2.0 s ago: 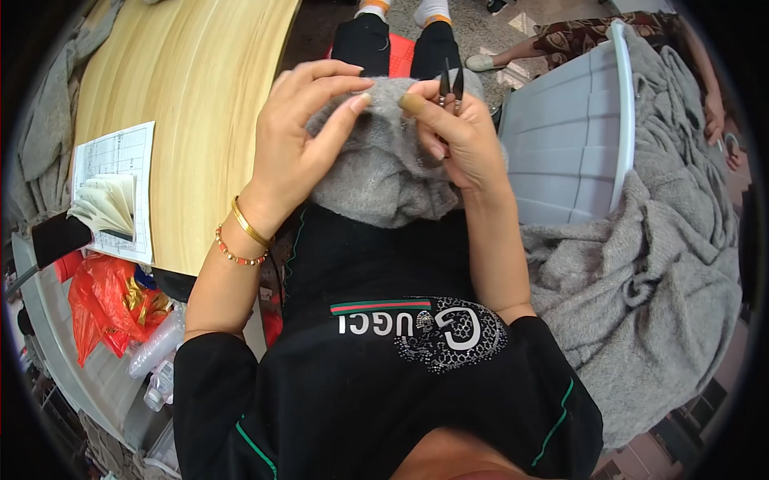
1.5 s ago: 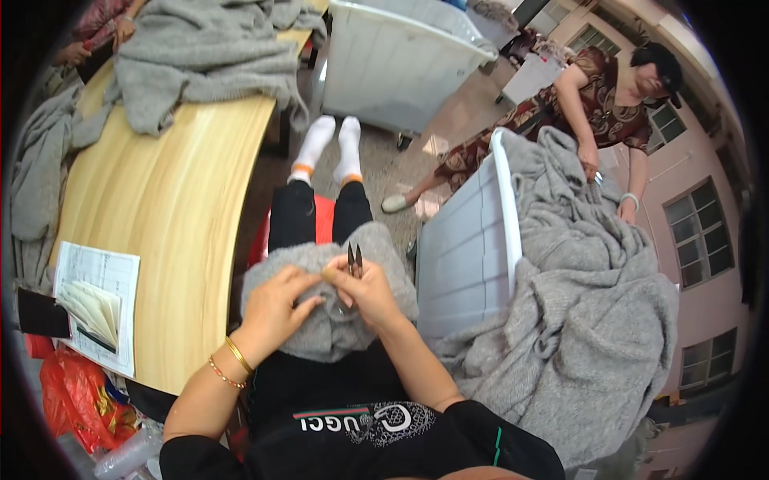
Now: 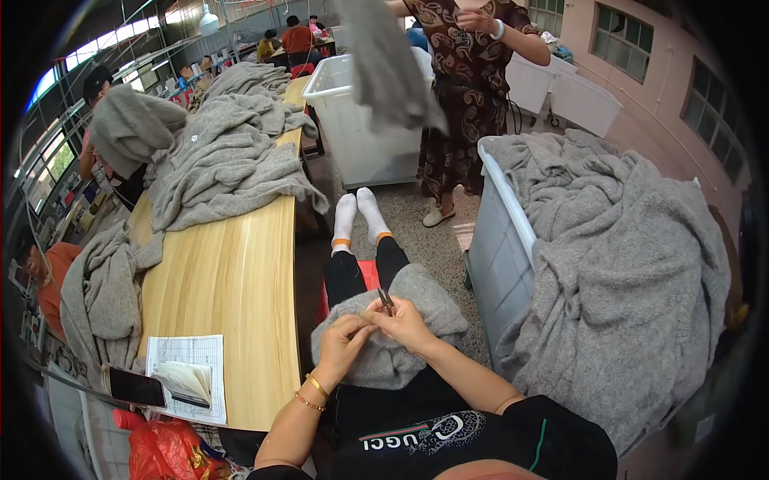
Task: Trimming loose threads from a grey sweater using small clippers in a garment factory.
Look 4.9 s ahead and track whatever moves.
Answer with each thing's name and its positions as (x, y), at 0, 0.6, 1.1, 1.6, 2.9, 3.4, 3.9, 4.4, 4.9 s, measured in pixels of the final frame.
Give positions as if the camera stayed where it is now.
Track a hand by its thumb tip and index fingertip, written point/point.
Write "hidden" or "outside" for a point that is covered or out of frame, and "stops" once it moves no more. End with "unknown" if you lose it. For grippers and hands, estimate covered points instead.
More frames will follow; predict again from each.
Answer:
grey knit sweater: (388, 338) (375, 341) (371, 347) (369, 350) (396, 346) (392, 343) (386, 345) (385, 347) (395, 342)
small black thread clippers: (387, 302) (388, 301) (384, 317) (382, 321) (435, 328) (438, 340) (423, 324) (417, 326) (439, 313)
left hand: (372, 330)/(371, 323) (358, 310)/(361, 311) (358, 307)/(359, 313) (363, 312)/(361, 316) (396, 340)/(401, 331) (399, 330)/(402, 327) (396, 315)/(394, 321) (398, 319)/(397, 324) (401, 327)/(399, 327)
right hand: (366, 311)/(369, 312) (387, 310)/(380, 300) (384, 323)/(377, 308) (381, 326)/(375, 312) (432, 334)/(424, 324) (437, 352)/(429, 342) (421, 332)/(410, 322) (414, 331)/(409, 322) (433, 321)/(427, 314)

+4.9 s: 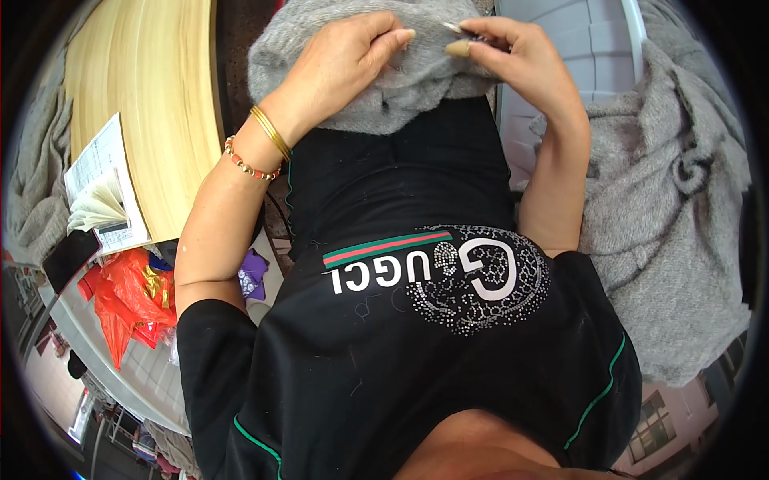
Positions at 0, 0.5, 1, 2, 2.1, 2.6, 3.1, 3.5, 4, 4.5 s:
grey knit sweater: (387, 70) (381, 41) (380, 48) (408, 77) (413, 81) (361, 44) (391, 64) (357, 48) (358, 57) (357, 61)
small black thread clippers: (478, 38) (518, 35) (505, 49) (479, 78) (483, 78) (493, 58) (473, 83) (476, 95) (479, 100) (492, 70)
left hand: (403, 44)/(397, 44) (452, 102)/(451, 85) (436, 83)/(435, 71) (417, 57)/(409, 58) (418, 64)/(413, 59) (427, 75)/(422, 71) (408, 7)/(406, 13) (432, 75)/(426, 65) (434, 88)/(444, 73) (437, 90)/(453, 76)
right hand: (467, 49)/(455, 34) (495, 28)/(495, 35) (491, 35)/(496, 41) (475, 92)/(484, 85) (476, 96)/(485, 86) (475, 74)/(477, 65) (475, 93)/(464, 74) (475, 111)/(461, 92) (482, 116)/(466, 95) (493, 83)/(480, 64)

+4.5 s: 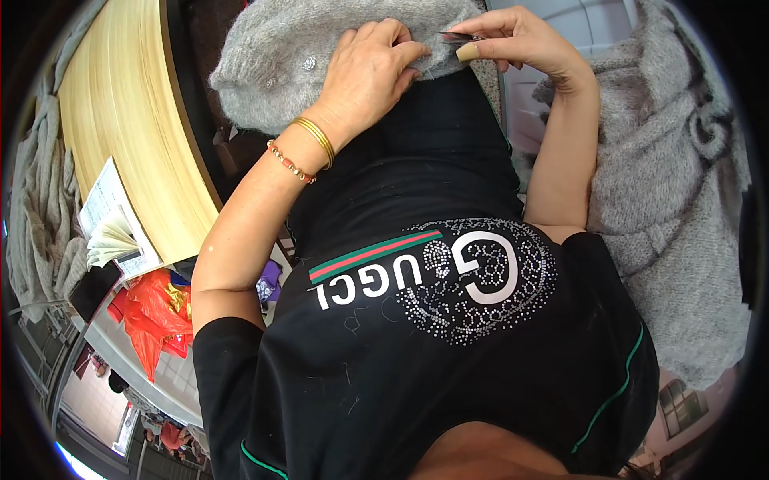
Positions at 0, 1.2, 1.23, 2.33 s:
grey knit sweater: (318, 58) (314, 45) (313, 46) (303, 56)
small black thread clippers: (465, 38) (488, 38) (491, 37) (457, 34)
left hand: (411, 70)/(426, 52) (399, 32)/(398, 33) (400, 31)/(399, 33) (396, 25)/(387, 15)
right hand: (468, 51)/(452, 34) (488, 52)/(477, 34) (485, 51)/(473, 33) (454, 41)/(442, 26)

